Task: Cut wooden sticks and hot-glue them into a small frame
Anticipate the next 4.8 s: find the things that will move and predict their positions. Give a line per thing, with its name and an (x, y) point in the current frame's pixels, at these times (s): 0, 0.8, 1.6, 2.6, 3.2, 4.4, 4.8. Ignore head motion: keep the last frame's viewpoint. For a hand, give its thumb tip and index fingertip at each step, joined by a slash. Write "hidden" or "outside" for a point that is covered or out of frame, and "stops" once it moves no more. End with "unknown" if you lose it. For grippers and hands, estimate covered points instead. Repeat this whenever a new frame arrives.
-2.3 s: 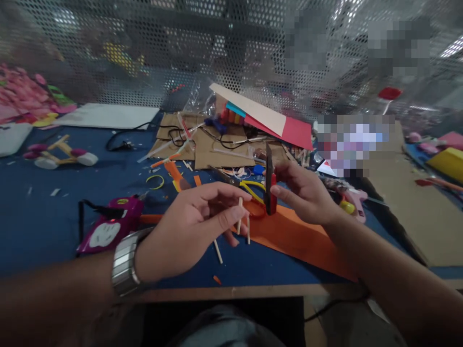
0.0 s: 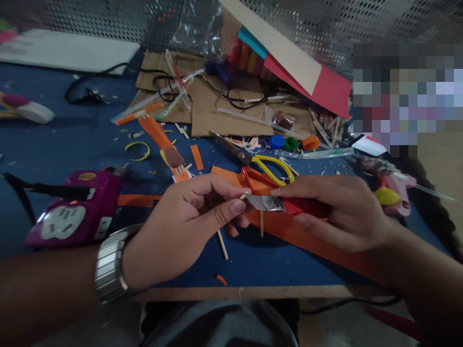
red utility knife: (293, 205) (297, 196) (294, 207) (292, 208) (296, 203) (294, 210) (291, 215)
short wooden stick: (239, 200) (237, 193) (240, 203) (238, 202) (236, 194) (241, 204) (243, 211)
left hand: (255, 201)/(244, 207) (259, 192)/(236, 196) (255, 202)/(241, 211) (251, 196)/(241, 213) (243, 187)/(235, 203) (251, 199)/(243, 210) (253, 206)/(251, 221)
right hand: (292, 216)/(270, 198) (294, 205)/(274, 186) (293, 216)/(272, 200) (291, 218)/(271, 201) (299, 209)/(276, 195) (292, 219)/(268, 201) (291, 226)/(269, 207)

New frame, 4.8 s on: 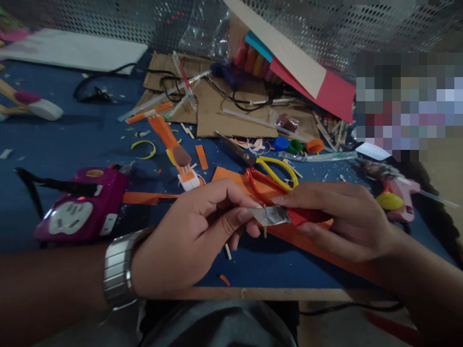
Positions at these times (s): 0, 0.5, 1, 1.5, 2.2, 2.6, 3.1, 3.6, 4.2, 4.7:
red utility knife: (297, 216) (296, 217) (296, 214) (287, 209) (300, 203) (299, 203) (298, 209) (301, 187) (301, 203) (301, 202)
short wooden stick: (249, 211) (252, 215) (253, 210) (258, 229) (249, 203) (247, 204) (250, 210) (256, 219) (246, 203) (247, 203)
left hand: (259, 206)/(257, 221) (258, 209)/(253, 226) (258, 212)/(251, 219) (261, 226)/(259, 248) (254, 193)/(252, 208) (250, 193)/(253, 207) (258, 210)/(258, 237) (260, 217)/(250, 258) (252, 197)/(245, 236) (252, 198)/(247, 236)
right hand: (296, 227)/(275, 207) (295, 225)/(273, 210) (293, 222)/(272, 203) (289, 218)/(268, 200) (297, 212)/(278, 195) (296, 212)/(275, 194) (296, 216)/(272, 199) (292, 199)/(276, 175) (299, 213)/(276, 193) (299, 212)/(276, 192)

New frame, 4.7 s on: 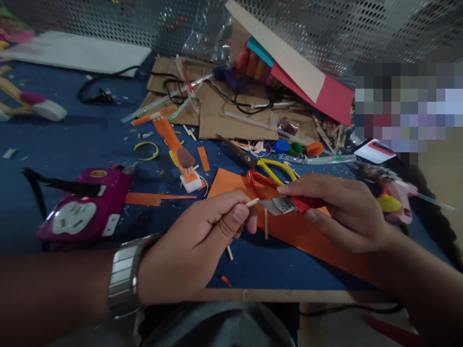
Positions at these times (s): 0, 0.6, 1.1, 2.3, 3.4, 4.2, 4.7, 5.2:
red utility knife: (302, 203) (298, 211) (297, 212) (300, 201) (296, 182) stops
short wooden stick: (250, 204) (254, 210) (256, 212) (249, 203) (246, 213) (250, 223) (229, 243) (186, 249)
short wooden stick: (266, 224) (266, 224) (266, 224) (266, 224) (266, 224) (271, 233) (283, 250) (281, 247)
left hand: (255, 199)/(250, 237) (257, 209)/(259, 240) (259, 213)/(263, 240) (254, 200)/(252, 236) (253, 215)/(257, 214) (247, 230)/(268, 227) (228, 238)/(236, 236) (195, 228)/(191, 220)
right hand: (300, 214)/(278, 194) (295, 218)/(273, 200) (293, 220)/(272, 201) (297, 210)/(276, 190) (282, 210)/(266, 206) (282, 223)/(269, 235) (273, 228)/(263, 239) (271, 227)/(261, 237)

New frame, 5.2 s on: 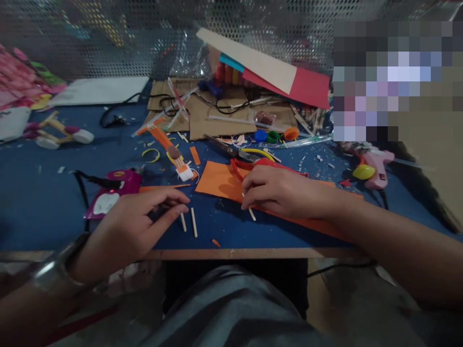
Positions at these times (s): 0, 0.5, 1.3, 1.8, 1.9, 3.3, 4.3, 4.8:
short wooden stick: (183, 222) (186, 220) (190, 220) (227, 228) (235, 225) (235, 222) (238, 220) (240, 220)
short wooden stick: (194, 223) (194, 220) (195, 220) (232, 228) (240, 225) (242, 221) stops
short wooden stick: (250, 210) (250, 211) (251, 212) (249, 220) (250, 222) (246, 217) stops
left hand: (188, 205)/(186, 202) (195, 238)/(194, 203) (197, 234)/(193, 206) (238, 243)/(231, 211) (245, 240)/(236, 215) (235, 243)/(233, 209) (238, 229)/(237, 209) (243, 230)/(238, 212)
right hand: (250, 201)/(243, 211) (249, 201)/(243, 211) (249, 202)/(243, 211) (249, 210)/(242, 220) (248, 213)/(243, 224) (246, 223)/(248, 206) (244, 222)/(247, 208) (244, 221)/(251, 209)

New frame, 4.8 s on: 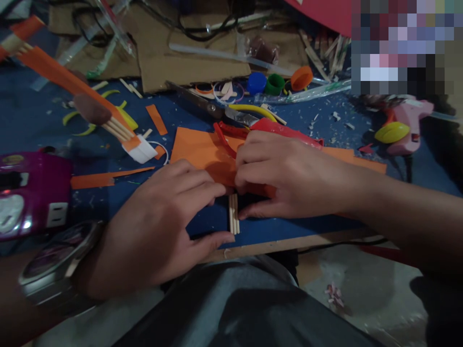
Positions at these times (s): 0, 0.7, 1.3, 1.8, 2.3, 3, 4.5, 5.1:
left hand: (236, 227)/(227, 203) (231, 232)/(238, 215) (231, 235)/(236, 219) (231, 234)/(235, 219) (233, 235)/(234, 221) (233, 235)/(235, 220) (230, 218)/(232, 189) (238, 225)/(235, 196)
right hand: (236, 214)/(245, 196) (243, 188)/(242, 194) (243, 175)/(244, 183) (242, 175)/(239, 180) (232, 191)/(239, 196) (232, 191)/(241, 196) (245, 184)/(246, 178) (243, 199)/(253, 195)

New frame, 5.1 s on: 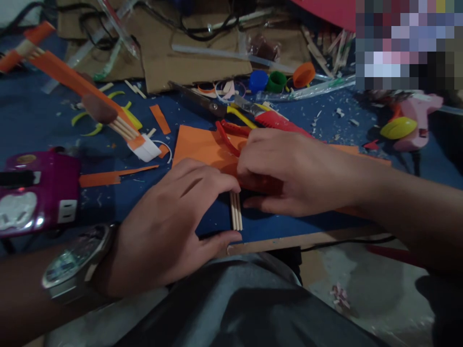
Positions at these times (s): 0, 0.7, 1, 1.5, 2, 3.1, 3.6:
pink hot glue gun: (415, 116) (415, 116) (415, 116) (415, 116) (415, 116) hidden outside
left hand: (240, 222)/(237, 193) (238, 222)/(237, 197) (240, 224)/(236, 202) (240, 226)/(234, 205) (236, 226)/(229, 211) (233, 226)/(228, 209) (232, 226)/(228, 207)
right hand: (245, 196)/(254, 192) (236, 201)/(250, 195) (237, 200)/(252, 195) (247, 191)/(266, 187) outside unknown

